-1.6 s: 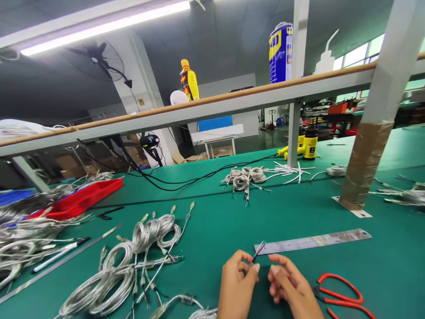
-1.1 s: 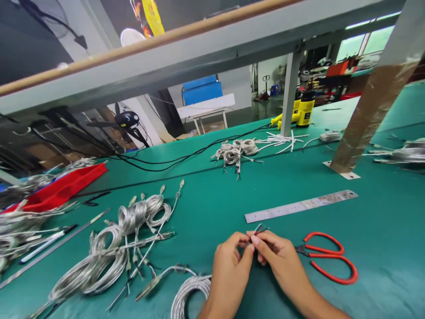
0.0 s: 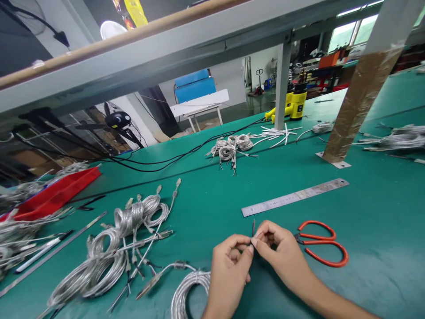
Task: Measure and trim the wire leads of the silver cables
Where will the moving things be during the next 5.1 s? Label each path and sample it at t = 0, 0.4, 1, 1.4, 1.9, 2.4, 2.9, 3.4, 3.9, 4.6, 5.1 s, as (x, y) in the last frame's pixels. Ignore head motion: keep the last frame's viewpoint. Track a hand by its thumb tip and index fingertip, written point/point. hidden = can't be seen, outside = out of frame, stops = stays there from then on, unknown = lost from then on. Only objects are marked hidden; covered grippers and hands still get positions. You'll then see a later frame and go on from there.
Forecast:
left hand: (253, 243)/(253, 245) (250, 241)/(251, 247) (252, 244)/(253, 250) (250, 241)/(250, 251) (249, 238)/(252, 245) (248, 244)/(252, 248) (247, 241)/(251, 245) (248, 234)/(250, 230) (249, 234)/(254, 240) (251, 235)/(254, 250) (254, 239)/(260, 244)
right hand: (251, 238)/(257, 244) (251, 237)/(249, 245) (256, 229)/(253, 234) (249, 238)/(253, 249) (260, 225)/(253, 227) (238, 262)/(237, 270) (238, 276)/(251, 283) (240, 253)/(238, 265) (250, 233)/(247, 234) (251, 233)/(252, 242) (252, 232)/(254, 241)

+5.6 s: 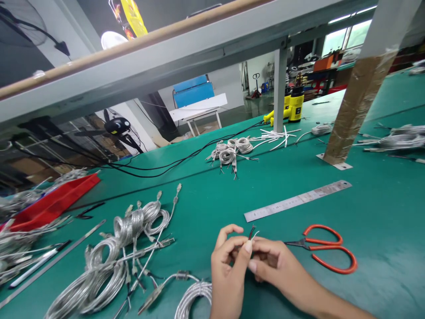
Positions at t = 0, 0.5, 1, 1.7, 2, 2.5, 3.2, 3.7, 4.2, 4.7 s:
left hand: (250, 242)/(256, 246) (251, 246)/(255, 245) (250, 244)/(252, 244) (248, 243)/(254, 250) (248, 242)/(254, 247) (247, 247)/(254, 251) (249, 242)/(253, 248) (253, 240)/(257, 251) (256, 235)/(258, 246) (262, 238)/(268, 249)
right hand: (247, 261)/(242, 260) (241, 277)/(245, 277) (239, 283)/(241, 283) (240, 286)/(248, 284) (240, 283)/(244, 280) (243, 267)/(243, 266) (242, 266)/(243, 266) (253, 242)/(255, 262) (255, 229)/(256, 238) (258, 227)/(261, 235)

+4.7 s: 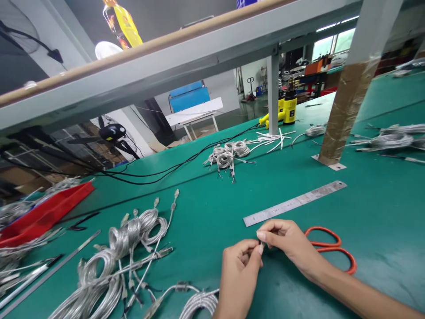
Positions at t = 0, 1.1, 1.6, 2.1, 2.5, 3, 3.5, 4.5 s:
left hand: (262, 243)/(268, 255) (262, 243)/(267, 253) (263, 247)/(266, 245) (266, 249)/(270, 250) (266, 246)/(272, 249) (267, 247)/(271, 260) (270, 248)/(269, 251) (261, 243)/(264, 252)
right hand: (258, 233)/(261, 240) (253, 273)/(266, 278) (253, 285)/(252, 286) (253, 288)/(255, 284) (268, 244)/(262, 244) (266, 243)/(268, 250) (267, 239)/(271, 251) (265, 232)/(262, 244)

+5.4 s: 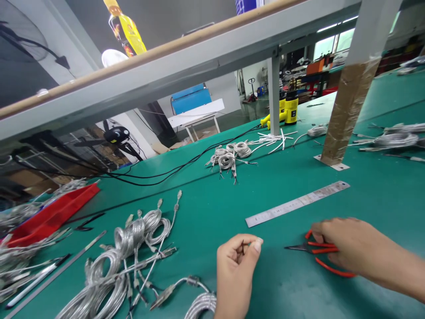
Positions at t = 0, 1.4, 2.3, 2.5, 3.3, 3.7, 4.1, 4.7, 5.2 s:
red-handled scissors: (320, 249) (288, 260) (291, 262) (290, 261) (290, 259) (288, 260) (289, 261) (289, 263) (289, 255)
right hand: (335, 244)/(320, 245) (266, 274)/(296, 268) (269, 267)/(299, 268) (269, 266)/(299, 269) (266, 258)/(298, 264) (265, 269)/(293, 265) (268, 269)/(296, 269) (267, 265)/(296, 272) (266, 262)/(294, 265)

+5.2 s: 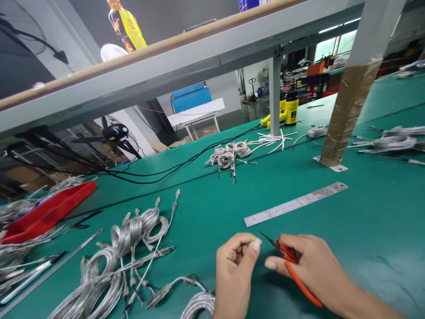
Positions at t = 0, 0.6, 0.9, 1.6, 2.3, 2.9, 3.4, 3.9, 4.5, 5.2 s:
coiled silver cable: (201, 300) (202, 299) (202, 299) (202, 300) (201, 300) (201, 302) (198, 302) (198, 301) (207, 292) (208, 296)
red-handled scissors: (288, 256) (285, 260) (287, 261) (287, 261) (290, 263) (289, 258) (280, 277) (281, 267) stops
steel ruler: (298, 203) (298, 203) (298, 203) (298, 203) (298, 203) (298, 203) (298, 203) (303, 201) (328, 204) (329, 205)
left hand: (260, 241)/(263, 248) (259, 242)/(263, 246) (260, 242)/(264, 248) (260, 243)/(264, 249) (262, 245)/(265, 249) (260, 241)/(264, 248) (251, 232)/(255, 239) (257, 238)/(261, 247) (267, 244)/(271, 256) (269, 250)/(270, 265)
right hand: (264, 262)/(292, 265) (265, 268)/(289, 267) (266, 271)/(291, 268) (266, 285)/(292, 267) (268, 281)/(295, 270) (267, 254)/(296, 265) (280, 250)/(276, 255) (270, 220)/(268, 212) (278, 207)/(295, 225) (279, 210)/(299, 227)

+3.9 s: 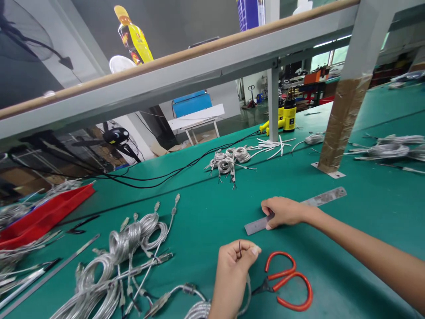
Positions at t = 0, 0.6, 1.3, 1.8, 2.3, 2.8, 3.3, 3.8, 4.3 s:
coiled silver cable: (199, 309) (208, 300) (209, 304) (208, 305) (203, 305) (202, 306) (203, 306) (208, 302) (210, 301)
steel ruler: (302, 207) (326, 210) (328, 211) (331, 213) (302, 233) (298, 232) (298, 234) (328, 213) (329, 214)
left hand: (258, 245)/(262, 253) (268, 250)/(272, 263) (270, 257)/(271, 273) (263, 249)/(265, 262) (253, 241)/(256, 250) (251, 239)/(254, 250) (252, 241)/(255, 252) (264, 250)/(267, 265) (267, 253)/(269, 269)
right hand: (270, 226)/(268, 218) (278, 213)/(296, 232) (279, 216)/(299, 234) (279, 215)/(298, 234) (268, 244)/(255, 240) (267, 249)/(254, 246) (269, 252)/(256, 253) (276, 213)/(288, 228) (274, 215)/(294, 233)

